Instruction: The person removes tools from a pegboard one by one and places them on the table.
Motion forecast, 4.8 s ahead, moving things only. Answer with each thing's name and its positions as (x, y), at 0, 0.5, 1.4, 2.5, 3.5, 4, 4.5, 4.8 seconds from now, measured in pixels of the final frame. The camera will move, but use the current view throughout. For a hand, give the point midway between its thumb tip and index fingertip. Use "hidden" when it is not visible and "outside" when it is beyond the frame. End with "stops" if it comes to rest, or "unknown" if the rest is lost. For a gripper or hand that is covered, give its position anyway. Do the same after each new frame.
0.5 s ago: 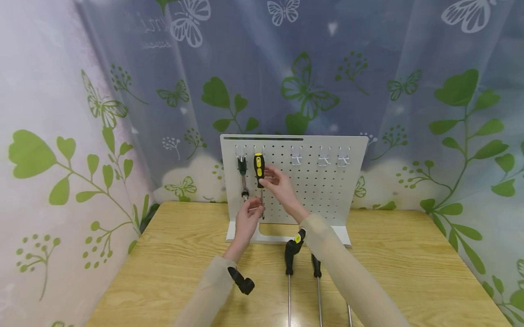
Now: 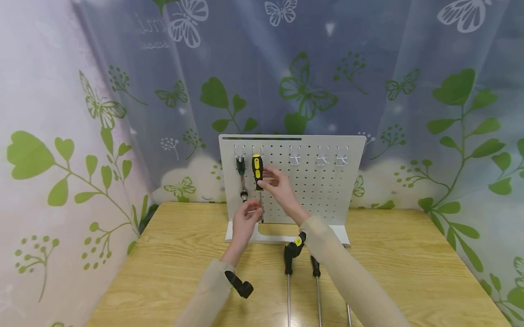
black and yellow screwdriver: (259, 185) (260, 189) (258, 208) (255, 264) (257, 275) stops
left hand: (261, 203) (262, 208) (261, 227) (256, 280) (256, 290) stops
right hand: (261, 174) (261, 177) (261, 190) (258, 237) (260, 249) (258, 250) (261, 249) (262, 248)

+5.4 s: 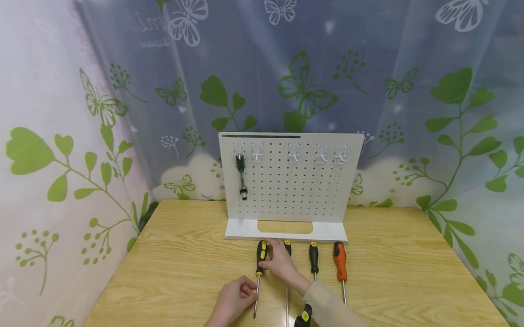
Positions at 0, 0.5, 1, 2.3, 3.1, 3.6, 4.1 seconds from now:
left hand: (258, 286) (258, 285) (251, 272) (232, 197) (242, 187) (245, 190) (243, 192)
right hand: (263, 246) (264, 246) (266, 240) (263, 187) (251, 176) (247, 174) (244, 169)

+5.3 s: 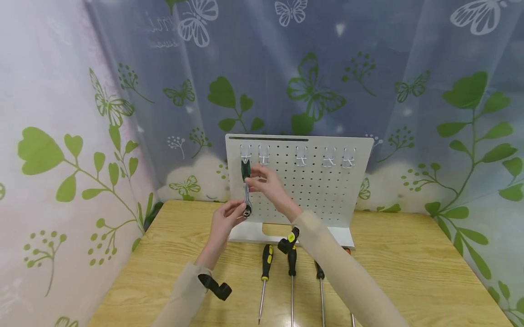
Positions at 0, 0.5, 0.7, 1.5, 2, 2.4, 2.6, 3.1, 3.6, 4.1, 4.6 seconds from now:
green-handled ratchet wrench: (246, 187) (246, 196) (245, 206) (239, 247) (236, 265) (234, 271) stops
left hand: (246, 201) (244, 210) (243, 220) (237, 258) (233, 276) (230, 280) stops
right hand: (248, 174) (248, 181) (247, 189) (243, 225) (240, 241) (241, 247) stops

